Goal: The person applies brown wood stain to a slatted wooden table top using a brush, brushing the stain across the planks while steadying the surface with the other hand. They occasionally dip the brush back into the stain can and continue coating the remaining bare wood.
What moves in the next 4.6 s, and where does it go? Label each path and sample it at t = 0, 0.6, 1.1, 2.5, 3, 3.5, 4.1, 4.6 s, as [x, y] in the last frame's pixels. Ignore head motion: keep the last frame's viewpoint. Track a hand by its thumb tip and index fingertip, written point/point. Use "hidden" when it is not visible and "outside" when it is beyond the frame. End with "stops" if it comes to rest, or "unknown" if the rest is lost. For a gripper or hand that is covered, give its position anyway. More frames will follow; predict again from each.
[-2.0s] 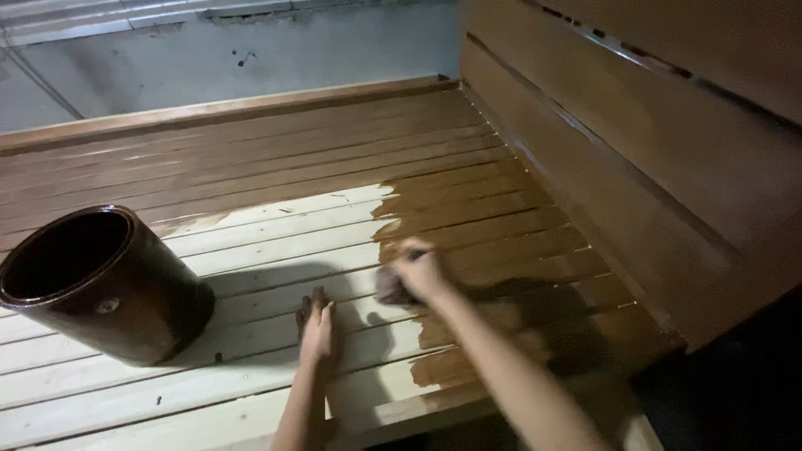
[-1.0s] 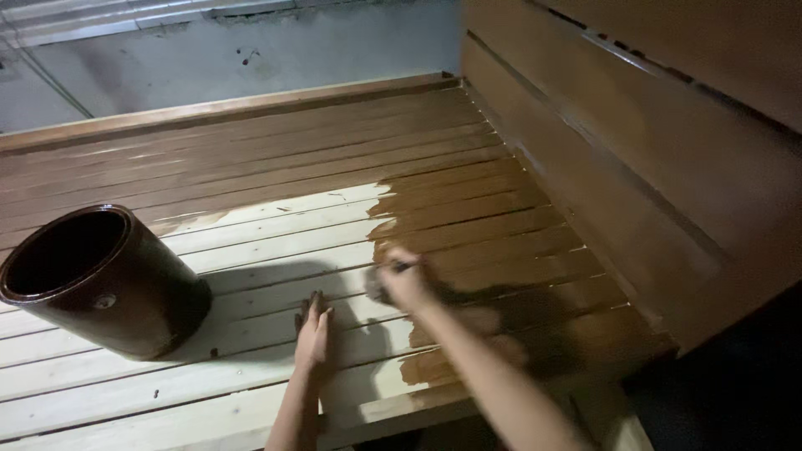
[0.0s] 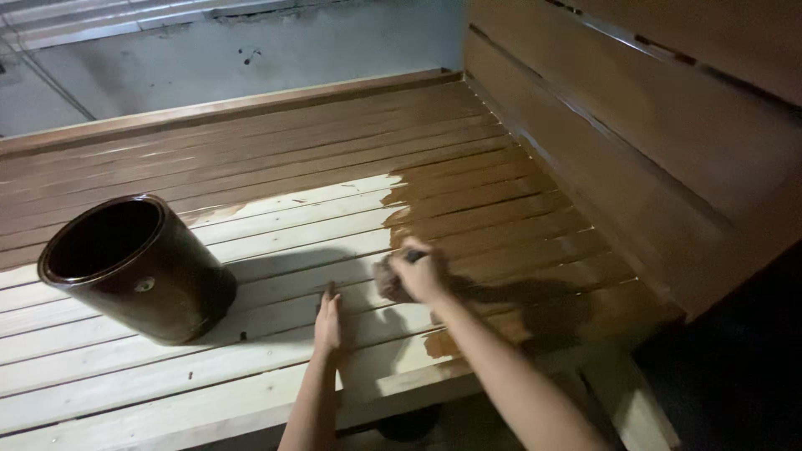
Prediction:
yellow-handled paintbrush: [396, 272] [542, 263] [435, 275] [521, 277] [438, 303] [516, 296] [507, 295] [514, 293]
left hand: [335, 291]/[330, 274] [351, 297]/[344, 280] [338, 294]/[330, 283] [326, 323]/[310, 309] [318, 321]/[307, 307] [321, 323]/[306, 308] [312, 333]/[301, 313] [310, 323]/[289, 312]
right hand: [400, 264]/[406, 265] [530, 261]/[528, 247] [446, 261]/[445, 265] [507, 278]/[503, 264] [442, 283]/[450, 282] [505, 286]/[503, 285] [513, 277]/[521, 278] [507, 288]/[504, 285]

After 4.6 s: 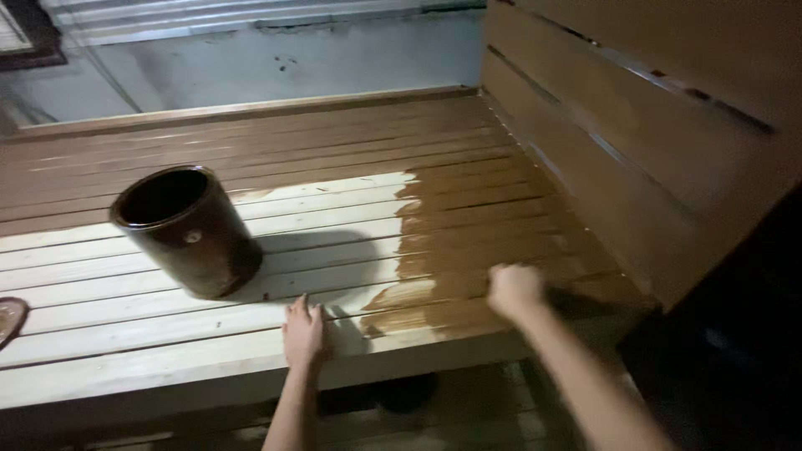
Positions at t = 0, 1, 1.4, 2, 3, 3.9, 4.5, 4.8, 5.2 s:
yellow-handled paintbrush: [514, 293] [324, 243] [292, 263] [237, 250] [184, 244] [187, 199] [190, 205] [183, 202] [190, 207]
open can of brown wood stain: [187, 232] [206, 233] [173, 242] [107, 257] [71, 256] stops
left hand: [321, 305]/[302, 294] [258, 276]/[214, 247] [218, 283]/[176, 248] [151, 304]/[111, 278] [100, 290]/[68, 262] [116, 277]/[75, 252] stops
right hand: [507, 288]/[505, 285] [329, 255]/[328, 243] [296, 275]/[299, 274] [228, 242]/[233, 232] [179, 253]/[182, 243] [205, 160]/[211, 175] [215, 167]/[218, 179] [208, 167]/[213, 179] [223, 177]/[223, 188]

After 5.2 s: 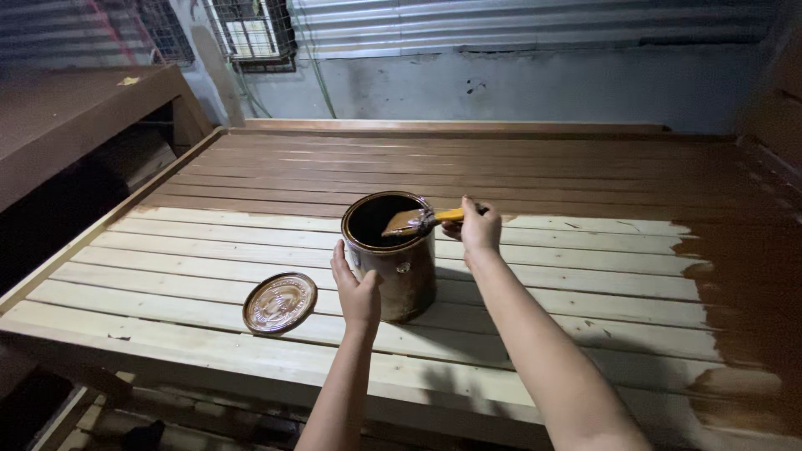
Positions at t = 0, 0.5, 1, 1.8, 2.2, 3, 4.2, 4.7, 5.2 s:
yellow-handled paintbrush: [430, 218] [543, 251] [726, 374] [760, 387] [661, 375] [518, 354] [570, 357] [674, 360] [559, 347]
left hand: [372, 271]/[340, 238] [433, 294]/[411, 251] [539, 351]/[525, 308] [519, 358]/[507, 324] [499, 353]/[489, 324] [452, 334]/[437, 311] [481, 344]/[465, 310] [491, 346]/[476, 309] [481, 342]/[465, 307]
right hand: [470, 196]/[463, 206] [632, 255]/[579, 248] outside/[793, 372] [768, 341]/[771, 363] [687, 347]/[690, 357] [529, 324]/[535, 339] [581, 324]/[594, 347] [639, 331]/[656, 346] [565, 324]/[580, 335]

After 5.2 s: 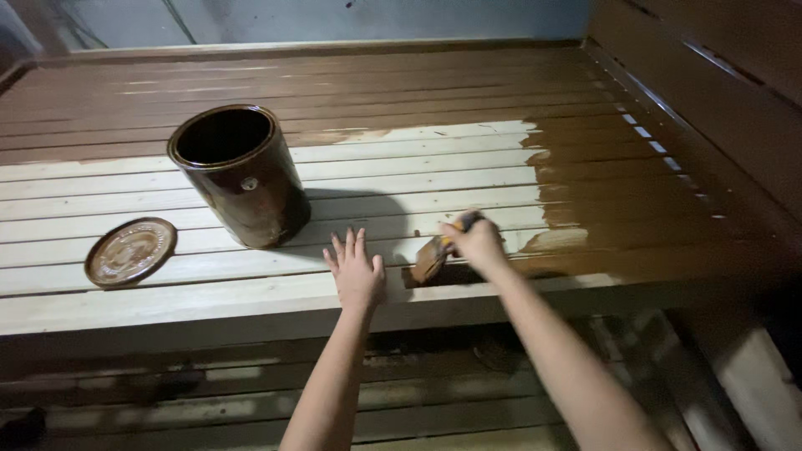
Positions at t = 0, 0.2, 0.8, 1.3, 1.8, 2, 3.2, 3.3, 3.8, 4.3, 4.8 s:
yellow-handled paintbrush: [441, 248] [520, 253] [436, 258] [575, 248] [628, 237] [599, 235] [472, 249] [482, 245] [595, 232] [427, 234] [515, 239]
left hand: [376, 258]/[358, 229] [378, 259]/[360, 230] [373, 259]/[356, 233] [374, 264]/[358, 236] [367, 265]/[353, 239] [365, 263]/[351, 238] [358, 265]/[347, 243] [356, 265]/[344, 242] [354, 266]/[338, 243] [364, 264]/[353, 240] [357, 263]/[342, 237]
right hand: [444, 227]/[458, 235] [534, 236]/[542, 233] [425, 247]/[434, 244] [583, 231]/[598, 228] [632, 220]/[639, 223] [595, 217]/[597, 218] [487, 230]/[498, 232] [496, 227]/[506, 227] [590, 208]/[612, 194] [413, 233]/[427, 224] [524, 214]/[538, 214]

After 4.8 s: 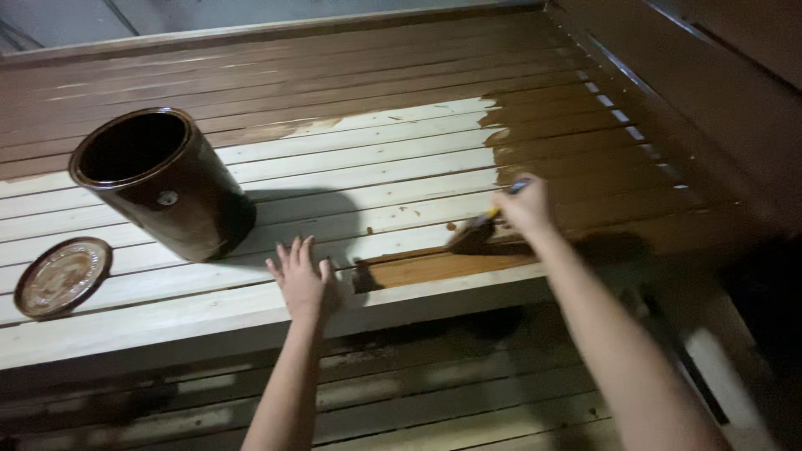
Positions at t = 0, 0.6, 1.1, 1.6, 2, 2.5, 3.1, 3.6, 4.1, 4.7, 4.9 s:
yellow-handled paintbrush: [484, 222] [628, 199] [498, 217] [374, 231] [451, 206] [531, 192] [371, 220] [559, 189] [433, 207] [482, 199] [566, 187]
left hand: [325, 260]/[306, 234] [334, 255]/[316, 231] [319, 260]/[302, 238] [316, 262]/[299, 241] [341, 249]/[324, 231] [333, 247]/[317, 237] [319, 247]/[301, 233] [331, 243]/[311, 226] [319, 241]/[299, 225] [328, 239]/[310, 221] [343, 237]/[325, 218]
right hand: [492, 196]/[505, 194] [634, 171]/[649, 162] [485, 200]/[497, 193] [373, 212]/[386, 208] [462, 179]/[477, 180] [518, 172]/[531, 160] [364, 199]/[379, 189] [555, 162]/[576, 147] [417, 195]/[426, 187] [480, 173]/[488, 167] [565, 163]/[584, 153]

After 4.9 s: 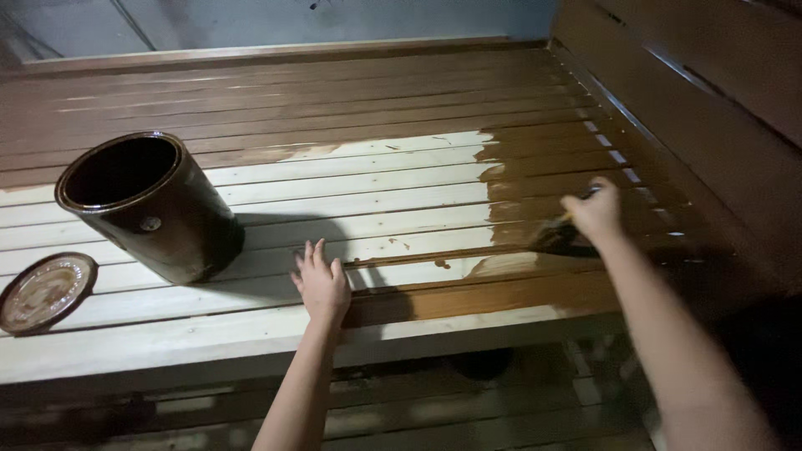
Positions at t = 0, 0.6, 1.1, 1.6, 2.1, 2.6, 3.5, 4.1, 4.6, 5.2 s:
yellow-handled paintbrush: [563, 222] [560, 223] [595, 249] [476, 273] [386, 278] [510, 271] [554, 264] [587, 259] [333, 289] [470, 270]
left hand: [336, 261]/[319, 240] [320, 264]/[305, 244] [342, 262]/[331, 242] [319, 270]/[309, 249] [289, 274]/[279, 255] [310, 269]/[302, 249] [342, 269]/[333, 250] [334, 273]/[324, 253] [273, 288]/[265, 268] [267, 284]/[259, 264]
right hand: [563, 198]/[582, 189] [539, 193]/[556, 210] [571, 243]/[596, 231] [461, 269]/[481, 268] [374, 251]/[382, 257] [495, 249]/[508, 250] [573, 238]/[584, 240] [558, 244]/[578, 242] [317, 284]/[332, 273] [480, 250]/[489, 250]

